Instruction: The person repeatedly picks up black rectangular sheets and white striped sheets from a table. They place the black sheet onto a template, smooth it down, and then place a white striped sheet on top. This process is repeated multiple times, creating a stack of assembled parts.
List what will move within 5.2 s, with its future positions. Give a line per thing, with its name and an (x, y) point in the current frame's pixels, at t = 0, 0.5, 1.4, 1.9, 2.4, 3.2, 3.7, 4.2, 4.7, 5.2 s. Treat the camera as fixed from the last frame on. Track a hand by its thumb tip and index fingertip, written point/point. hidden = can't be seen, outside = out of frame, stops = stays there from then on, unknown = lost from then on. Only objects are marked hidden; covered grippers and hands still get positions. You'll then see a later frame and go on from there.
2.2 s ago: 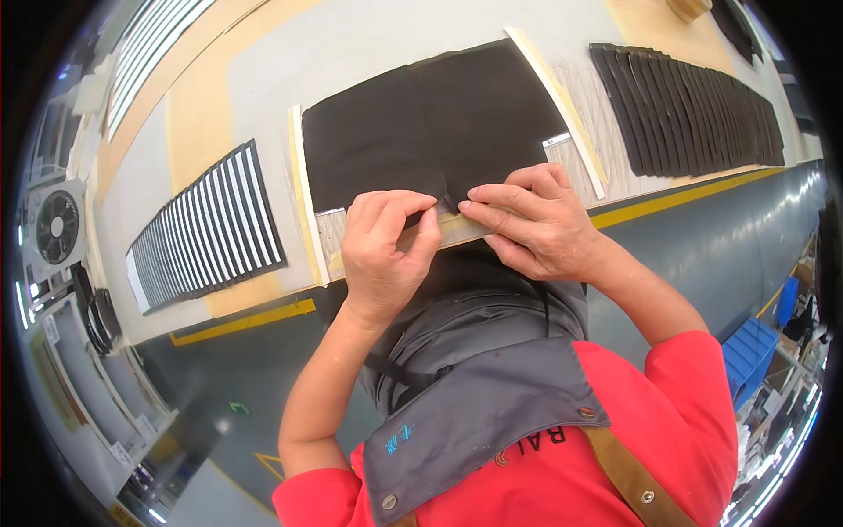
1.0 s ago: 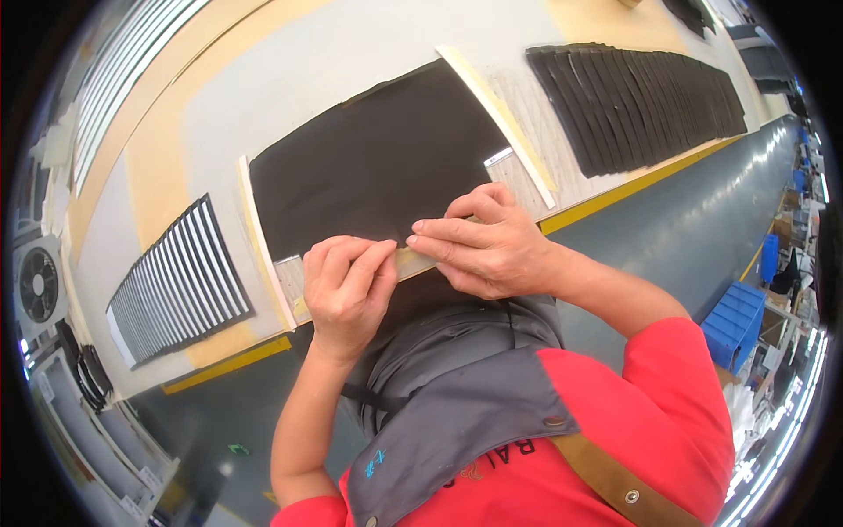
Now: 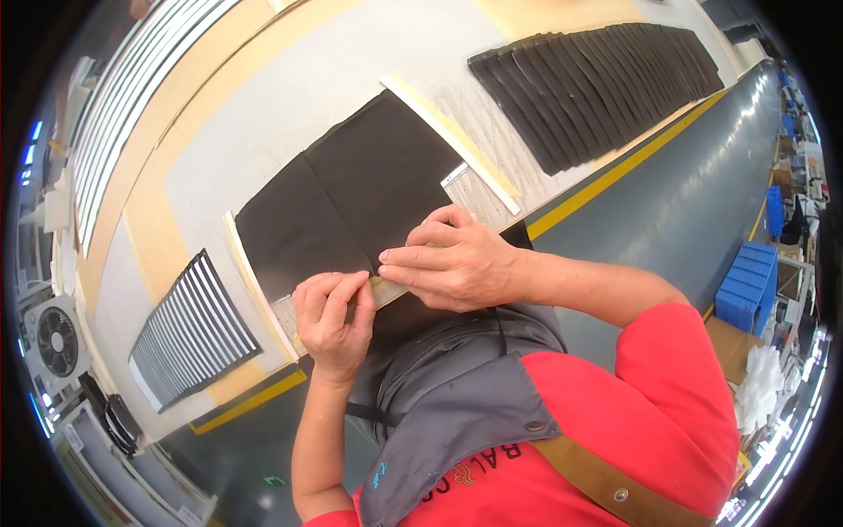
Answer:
left hand: (362, 284)/(361, 277) (363, 281)/(365, 274) (368, 282)/(372, 274) (373, 293)/(378, 274) (382, 299)/(382, 270) (400, 305)/(380, 266) (380, 329)/(334, 278) (323, 229)/(312, 192) (340, 212)/(325, 171) (334, 214)/(319, 171)
right hand: (417, 281)/(389, 269) (446, 258)/(417, 242) (446, 263)/(413, 246) (448, 263)/(414, 245) (411, 287)/(374, 256) (378, 215)/(333, 192) (382, 215)/(334, 192) (371, 229)/(331, 198) (398, 255)/(375, 183) (429, 235)/(423, 163)

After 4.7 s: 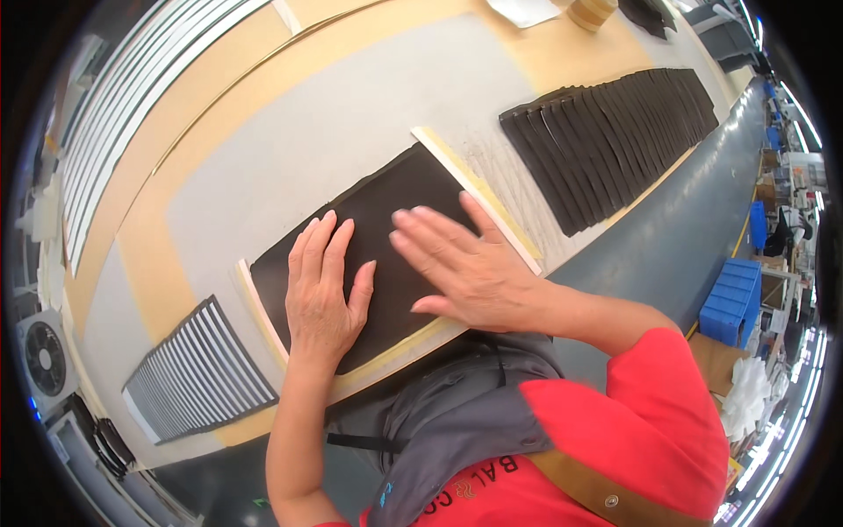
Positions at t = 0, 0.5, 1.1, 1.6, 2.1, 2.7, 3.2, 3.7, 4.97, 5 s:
wide black notched panel with center seam: (379, 257) (379, 257) (379, 257) (379, 257) (379, 257) (379, 257) (379, 257) (379, 257) (378, 233) (370, 220)
left hand: (361, 263)/(348, 221) (356, 265)/(342, 221) (413, 317)/(347, 215) (455, 349)/(405, 277) (470, 358)/(420, 288) (444, 337)/(387, 281) (465, 359)/(417, 299) (422, 246)/(380, 186) (320, 265)/(246, 232) (296, 260)/(216, 237)
right hand: (420, 308)/(401, 237) (450, 288)/(448, 218) (458, 262)/(455, 201) (424, 312)/(386, 260) (364, 248)/(325, 202) (371, 227)/(339, 156) (357, 257)/(320, 201) (435, 148)/(414, 110) (407, 138)/(411, 127) (404, 118)/(408, 113)

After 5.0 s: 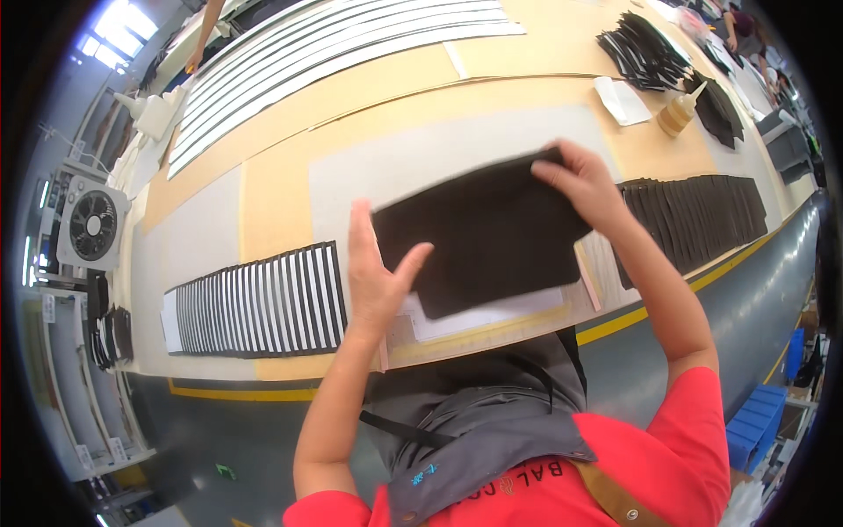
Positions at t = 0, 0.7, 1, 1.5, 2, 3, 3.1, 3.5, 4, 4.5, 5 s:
wide black notched panel with center seam: (485, 235) (435, 151) (429, 144) stops
black notched sheet: hidden hidden hidden (606, 241) (614, 239) (497, 251) stops
left hand: (417, 245)/(362, 199) (376, 165)/(345, 142) (361, 180)/(328, 148) (591, 503)/(574, 504) (575, 250)/(561, 211) (477, 254)/(472, 237) (480, 255)/(474, 238) (477, 253)/(449, 217) (514, 267)/(532, 247) (513, 272)/(534, 251) (514, 275)/(534, 252)
right hand: (533, 168)/(534, 166) (478, 96)/(487, 94) (558, 109)/(559, 101) (590, 193)/(587, 180) (605, 192)/(601, 183) (572, 281)/(564, 261) (568, 288)/(558, 266) (565, 292)/(556, 268) (585, 274)/(577, 254) (574, 285)/(567, 265) (571, 294)/(563, 271)

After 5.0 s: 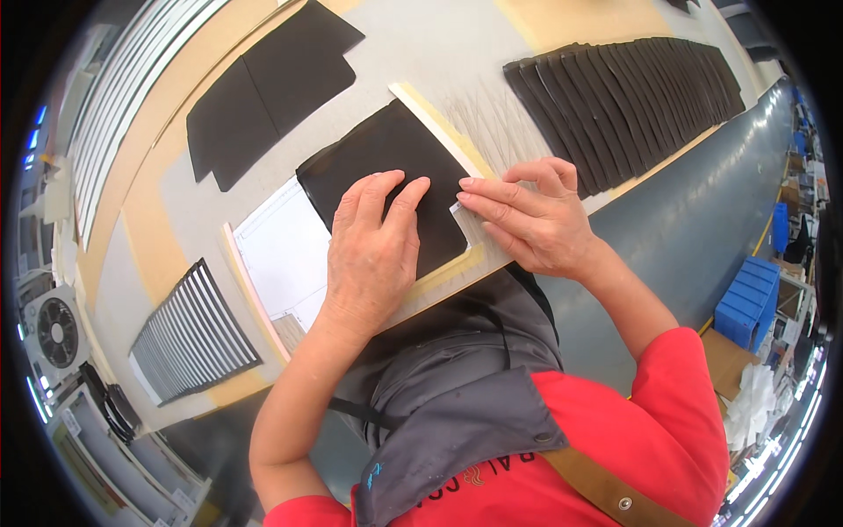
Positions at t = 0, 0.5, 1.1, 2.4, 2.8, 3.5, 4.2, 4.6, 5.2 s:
black sheet with white backing: (144, 378) (144, 378) (144, 378) (144, 378) (144, 378) (144, 378) (144, 378) (150, 359) (148, 357)
left hand: (404, 218)/(421, 182) (404, 218)/(421, 179) (403, 217)/(422, 179) (413, 175)/(418, 131) (415, 172)/(415, 130) (423, 164)/(419, 126) (144, 366)/(136, 364) (154, 370)/(152, 366) (159, 368)/(146, 359)
right hand: (492, 221)/(470, 196) (503, 203)/(481, 178) (504, 202)/(477, 180) (492, 216)/(473, 196) (488, 215)/(470, 195) (488, 210)/(472, 191) (404, 218)/(375, 204) (362, 228)/(344, 211) (350, 228)/(339, 214)

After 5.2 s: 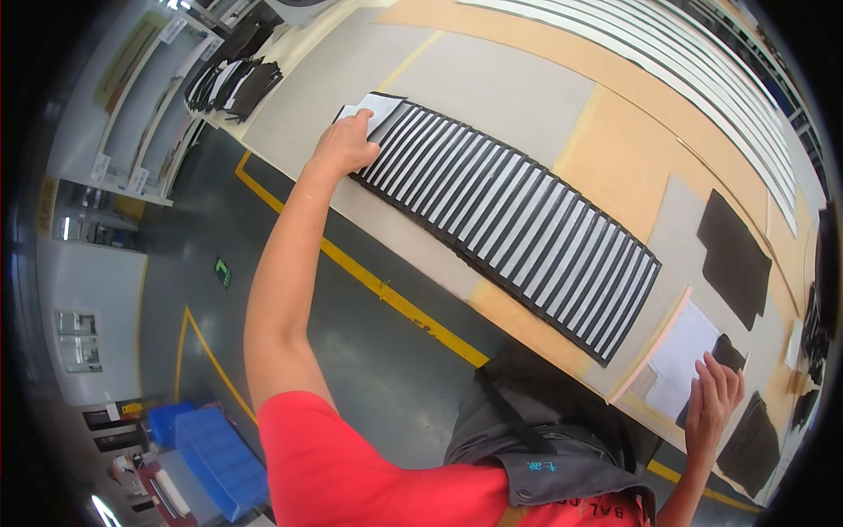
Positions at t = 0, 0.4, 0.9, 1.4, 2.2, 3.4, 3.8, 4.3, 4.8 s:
black sheet with white backing: (370, 121) (320, 86) (718, 264) (766, 411) (696, 511) (675, 341) stops
left hand: (368, 143)/(365, 118) (298, 92)/(292, 62) (671, 253)/(791, 195) outside/(735, 291) (706, 498)/(722, 474) (677, 346)/(673, 327) stops
right hand: (701, 381)/(703, 368) (713, 385)/(719, 370) (735, 325)/(791, 285) (772, 432)/(781, 418) (716, 495)/(734, 495) (680, 424)/(699, 393) stops

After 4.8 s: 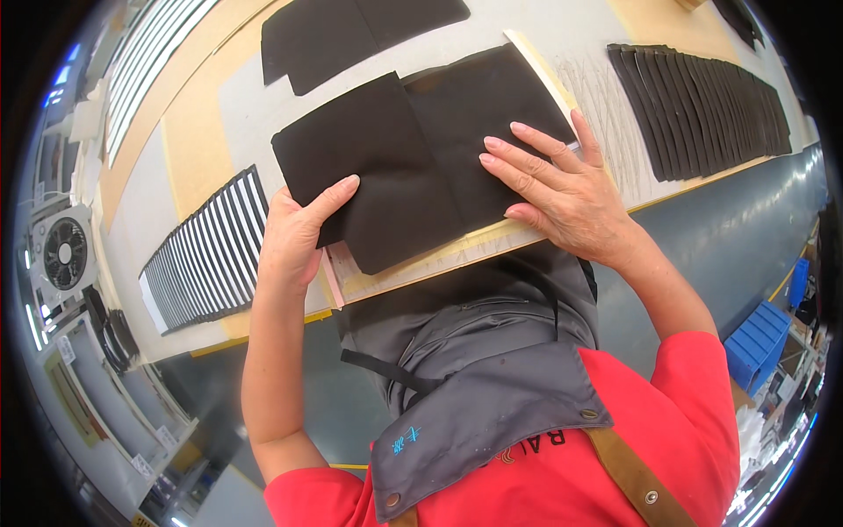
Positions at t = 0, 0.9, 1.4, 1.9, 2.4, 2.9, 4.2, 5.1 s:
black sheet with white backing: (370, 170) (372, 172) (373, 172) (375, 172) (374, 172) (372, 173) (387, 174) (391, 168)
left hand: (353, 179)/(350, 165) (355, 179)/(349, 163) (354, 181)/(349, 165) (356, 180)/(350, 164) (357, 179)/(354, 165) (360, 176)/(359, 170) (340, 188)/(328, 179) (345, 185)/(329, 177)

